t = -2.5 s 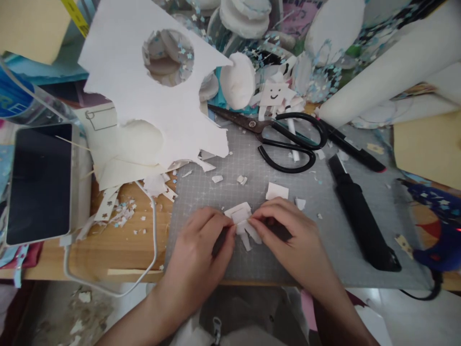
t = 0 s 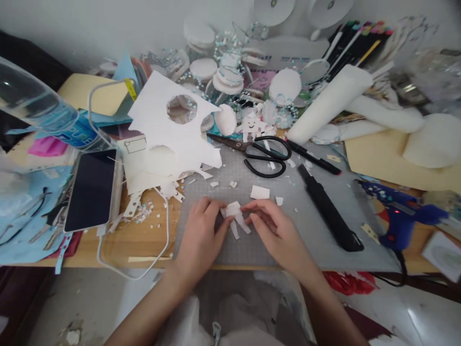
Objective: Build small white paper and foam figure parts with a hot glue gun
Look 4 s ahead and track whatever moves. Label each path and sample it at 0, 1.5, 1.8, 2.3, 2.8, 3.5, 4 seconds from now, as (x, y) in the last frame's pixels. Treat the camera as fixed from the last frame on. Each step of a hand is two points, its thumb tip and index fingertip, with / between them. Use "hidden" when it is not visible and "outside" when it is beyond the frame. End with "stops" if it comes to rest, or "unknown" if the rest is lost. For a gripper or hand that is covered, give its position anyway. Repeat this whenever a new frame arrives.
white paper legs cutout: (239, 222) (251, 269) (246, 263) (222, 235) (224, 232) (227, 236) (227, 236)
white rectangular foam torso piece: (232, 209) (249, 250) (240, 240) (216, 217) (217, 217) (223, 222) (223, 222)
small white paper scrap: (279, 201) (279, 201) (279, 201) (302, 224) (346, 227) (275, 258) (237, 249)
left hand: (229, 215)/(229, 210) (244, 261)/(244, 243) (240, 250)/(238, 235) (217, 220)/(212, 212) (219, 218)/(219, 210) (256, 290)/(261, 301) (226, 268)/(233, 283)
right hand: (252, 214)/(246, 210) (255, 262)/(261, 267) (250, 256)/(249, 254) (345, 258)/(341, 260) (436, 285)/(440, 278) (292, 315)/(291, 327) (250, 263)/(246, 236)

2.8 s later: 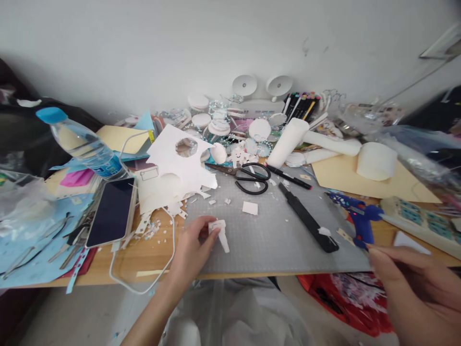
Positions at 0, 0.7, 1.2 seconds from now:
small white paper scrap: (325, 232) (268, 261) (236, 259)
left hand: (218, 227)/(218, 221) (248, 274)/(253, 287) (224, 255)/(230, 267)
right hand: (368, 254)/(371, 249) (274, 286)/(270, 287) (247, 267)/(240, 241)

